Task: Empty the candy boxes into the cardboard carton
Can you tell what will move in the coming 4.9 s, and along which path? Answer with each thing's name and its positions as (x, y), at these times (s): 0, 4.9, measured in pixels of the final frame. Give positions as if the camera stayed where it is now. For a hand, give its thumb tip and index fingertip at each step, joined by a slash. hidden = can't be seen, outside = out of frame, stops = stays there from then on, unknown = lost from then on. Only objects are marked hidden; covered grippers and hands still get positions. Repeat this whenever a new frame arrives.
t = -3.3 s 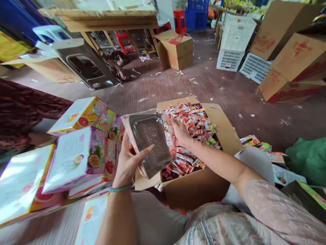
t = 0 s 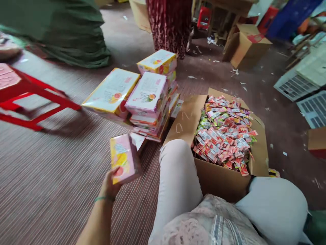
pink and yellow grapefruit candy box: (125, 159) (243, 114)
left hand: (122, 163)/(125, 159) (232, 111)/(225, 106)

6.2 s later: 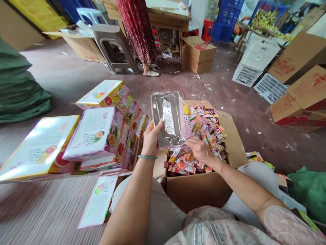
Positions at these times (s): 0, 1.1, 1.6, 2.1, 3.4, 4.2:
pink and yellow grapefruit candy box: (170, 120) hidden (228, 146) (307, 214) stops
pile of pink and yellow candy sachets: hidden (208, 141) (194, 136) (194, 140) (192, 154) (188, 139)
right hand: (187, 145)/(182, 148) (201, 138)/(202, 134) (265, 157)/(251, 151) unknown

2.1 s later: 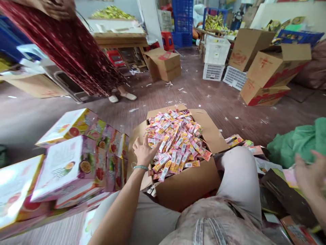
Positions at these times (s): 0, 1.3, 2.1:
pile of pink and yellow candy sachets: (176, 142) (180, 156) (173, 143)
left hand: (162, 139)/(147, 135) (167, 133)/(160, 127) (181, 142)/(170, 136)

